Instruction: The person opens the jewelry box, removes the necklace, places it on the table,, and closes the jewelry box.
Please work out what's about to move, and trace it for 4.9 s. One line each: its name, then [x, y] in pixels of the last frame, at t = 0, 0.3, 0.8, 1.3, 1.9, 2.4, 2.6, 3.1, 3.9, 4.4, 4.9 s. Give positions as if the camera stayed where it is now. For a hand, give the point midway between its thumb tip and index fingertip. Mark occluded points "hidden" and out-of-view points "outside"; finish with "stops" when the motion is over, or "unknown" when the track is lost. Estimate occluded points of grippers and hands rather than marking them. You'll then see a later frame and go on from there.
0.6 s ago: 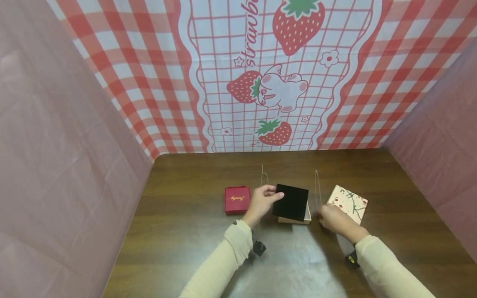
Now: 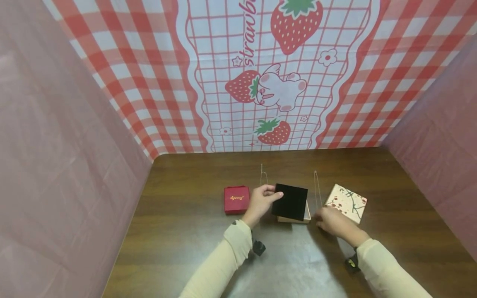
thin chain necklace with pearl pendant: [317, 197] [318, 197] [318, 197] [316, 181] stops
right hand: [319, 222] [318, 221] [319, 216] [317, 208] [312, 203] [307, 198] [305, 198] [303, 197] [305, 199] [307, 198] [309, 200]

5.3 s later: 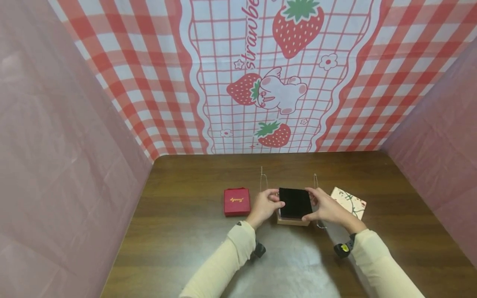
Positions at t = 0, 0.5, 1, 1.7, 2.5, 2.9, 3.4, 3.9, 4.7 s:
left hand: [286, 197] [286, 198] [285, 199] [283, 198] [287, 202] stops
right hand: [306, 202] [306, 204] [304, 205] [304, 203] [301, 203] [301, 204] stops

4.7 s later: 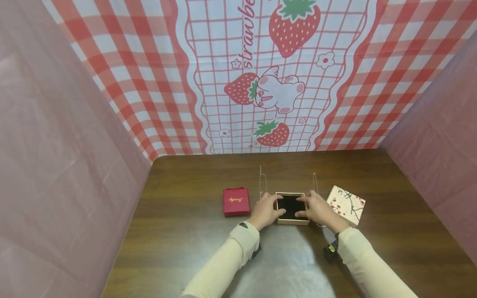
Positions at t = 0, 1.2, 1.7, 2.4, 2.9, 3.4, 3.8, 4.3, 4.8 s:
cream floral jewelry box lid: [345, 205] [345, 205] [343, 207] [340, 205] [341, 203] [325, 195] [309, 198] [299, 203] [295, 204]
right hand: [299, 206] [317, 191] [331, 194] [347, 205] [348, 204] [332, 196] [317, 197] [307, 202] [303, 203]

